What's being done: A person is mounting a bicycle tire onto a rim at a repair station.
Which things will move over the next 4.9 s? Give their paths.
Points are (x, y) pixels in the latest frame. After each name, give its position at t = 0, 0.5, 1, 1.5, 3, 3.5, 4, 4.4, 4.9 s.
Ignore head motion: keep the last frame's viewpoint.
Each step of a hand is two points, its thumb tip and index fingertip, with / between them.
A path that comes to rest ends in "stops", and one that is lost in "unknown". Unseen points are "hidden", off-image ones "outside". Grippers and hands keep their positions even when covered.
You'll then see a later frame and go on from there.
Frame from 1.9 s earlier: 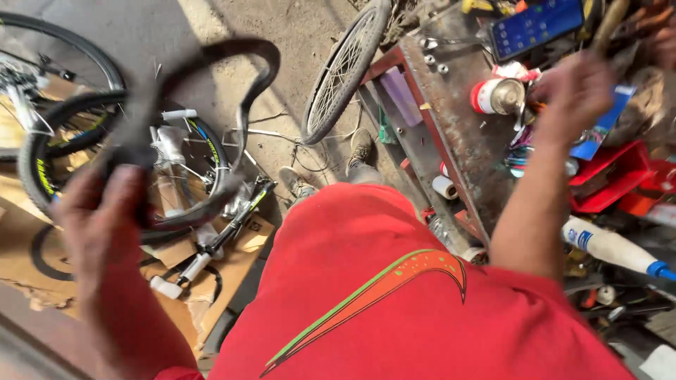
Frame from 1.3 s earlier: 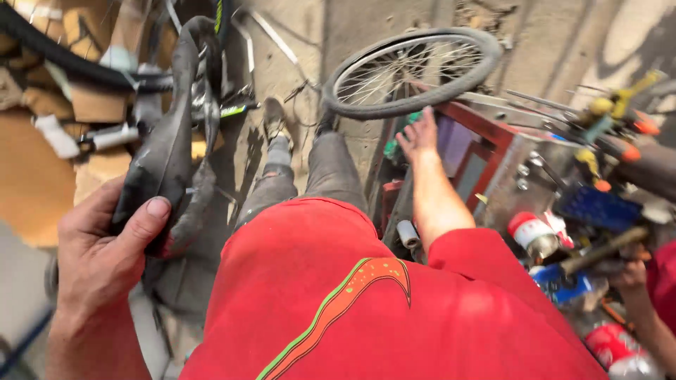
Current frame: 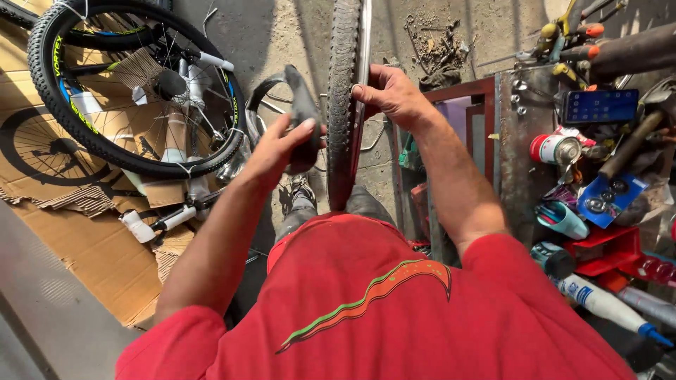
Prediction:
black rubber inner tube: (298, 106) (351, 169) (383, 245) (271, 190) (365, 158) (303, 220) (326, 223) (330, 228) (320, 206)
spoked bicycle wheel with worn gray tire: (346, 95) (351, 124) (364, 137) (498, 108) outside outside outside (649, 258) (595, 246)
left hand: (313, 123)/(311, 119) (388, 189)/(372, 165) (449, 304)/(425, 258) (318, 195)/(308, 189) (433, 174)/(431, 164) (430, 236)/(418, 207) (370, 251)/(353, 198) (368, 250)/(355, 213) (359, 227)/(346, 196)
right hand: (353, 89)/(358, 86) (397, 146)/(392, 144) (414, 193)/(412, 195) (439, 216)/(432, 210) outside outside outside outside outside

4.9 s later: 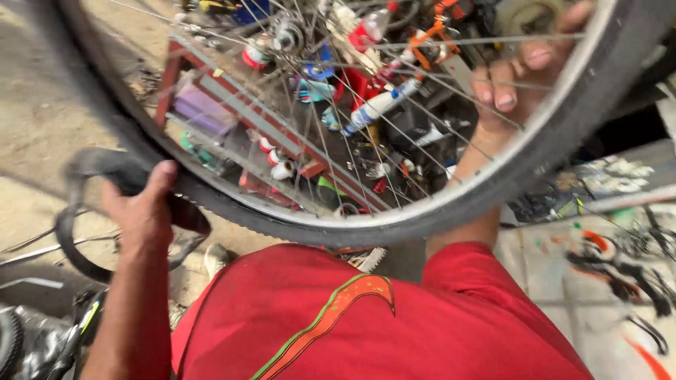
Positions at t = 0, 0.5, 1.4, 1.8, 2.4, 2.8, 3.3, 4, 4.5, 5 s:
black rubber inner tube: (116, 185) (145, 225) (252, 200) (224, 189) (267, 183) (238, 149) (257, 170) (281, 196) hidden hidden
spoked bicycle wheel with worn gray tire: (306, 47) (287, 76) (246, 164) (238, 161) (249, 144) (251, 160) (293, 203) (291, 216) (294, 217) (275, 225)
left hand: (166, 164)/(135, 162) (192, 183)/(183, 203) (246, 157)/(242, 177) (236, 177)/(221, 192) (279, 116)/(261, 128) (283, 160)/(258, 164) (298, 219)/(276, 217) (298, 216)/(272, 231) (298, 205)/(268, 225) (290, 206)/(267, 224)
right hand: (594, 66)/(571, 28) outside/(364, 9) (279, 192)/(253, 190) (260, 199)/(258, 189) (263, 195)/(264, 193) (250, 195)/(260, 206) (276, 180)/(266, 184) (274, 197)/(274, 218) (287, 203)/(281, 217) (252, 204)/(256, 223)

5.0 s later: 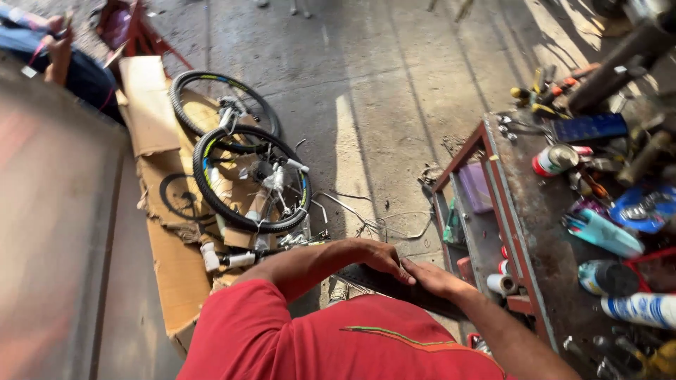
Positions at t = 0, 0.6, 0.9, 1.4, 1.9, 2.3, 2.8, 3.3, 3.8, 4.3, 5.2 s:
black rubber inner tube: hidden (398, 226) hidden hidden hidden hidden (420, 210) (426, 204) (432, 198) (418, 188) hidden
spoked bicycle wheel with worn gray tire: (401, 290) (383, 268) (373, 255) (356, 232) (385, 203) (408, 216) (397, 231) (394, 234) (400, 224) (405, 211) (414, 220)
left hand: (412, 282)/(395, 281) (368, 263)/(356, 271) (342, 248)/(343, 247) (353, 221)/(353, 233) (388, 182)/(379, 195) (387, 219)/(380, 227) (377, 238)/(370, 244) (367, 240)/(371, 239) (370, 245)/(368, 240) (372, 237)/(363, 232) (393, 237)/(383, 244)
right hand: (403, 260)/(402, 281) (406, 237)/(432, 261) (387, 224)/(414, 244) (378, 190)/(379, 189) (368, 227)/(371, 216) (372, 252)/(375, 241) (358, 266)/(360, 260) (360, 264)/(358, 260) (358, 262)/(360, 255) (362, 253)/(359, 246) (434, 224)/(439, 214)

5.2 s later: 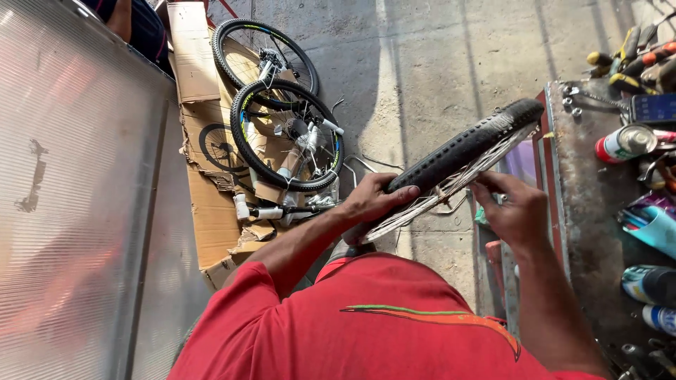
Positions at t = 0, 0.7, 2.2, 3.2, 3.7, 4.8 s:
spoked bicycle wheel with worn gray tire: (444, 177) (381, 155) outside outside outside outside
left hand: (417, 192)/(406, 199) (364, 162)/(362, 164) outside/(391, 5) outside outside outside
right hand: (466, 184)/(474, 173) (396, 170)/(396, 152) outside/(423, 5) outside outside outside

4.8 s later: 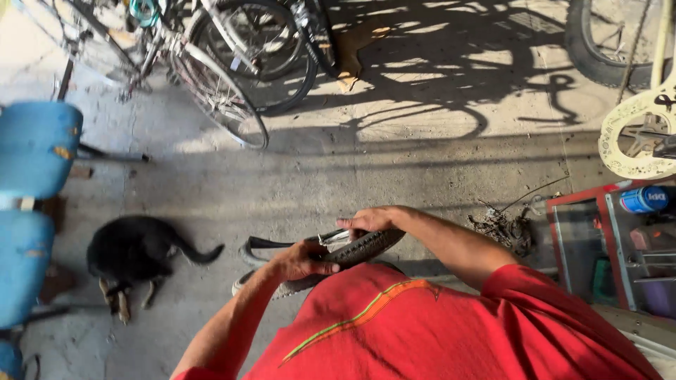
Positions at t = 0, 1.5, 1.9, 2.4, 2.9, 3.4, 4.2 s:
black rubber inner tube: (269, 248) (268, 47) (273, 45) (279, 44) (307, 66) hidden hidden
spoked bicycle wheel with worn gray tire: (333, 261) (301, 104) (301, 104) (316, 101) (317, 100) (322, 109) (305, 105)
left hand: (339, 261)/(325, 260) (306, 75)/(311, 104) (300, 108)/(299, 109) (319, 95)/(318, 100) (263, 36)/(293, 66) (311, 92)/(315, 104) (311, 89)/(308, 108)
right hand: (335, 215)/(354, 237) (333, 85)/(340, 124) (326, 77)/(340, 99) (340, 77)/(353, 99) (350, 94)/(360, 114) (339, 95)/(349, 117) (329, 87)/(326, 122)

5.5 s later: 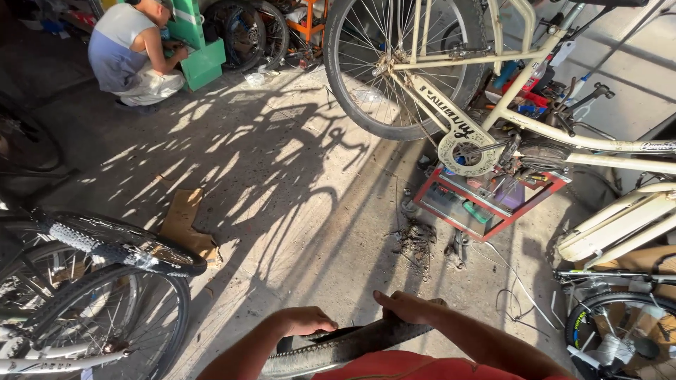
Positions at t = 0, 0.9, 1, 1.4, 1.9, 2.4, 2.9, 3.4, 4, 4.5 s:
spoked bicycle wheel with worn gray tire: (354, 341) outside outside outside outside outside (494, 372) (457, 349) (432, 328) (424, 327)
left hand: (337, 326)/(338, 330) (430, 372)/(423, 379) (457, 374)/outside outside outside (480, 368)/(470, 371) (502, 360)/(483, 361) (479, 351)/(445, 352) (430, 322)/(416, 328) (443, 315)/(425, 323)
right hand: (373, 292)/(390, 322) (493, 343)/(495, 375) (510, 350)/outside outside outside (536, 358)/outside (522, 341)/(513, 362) (469, 315)/(463, 347) (453, 291)/(457, 321) (448, 300)/(465, 329)

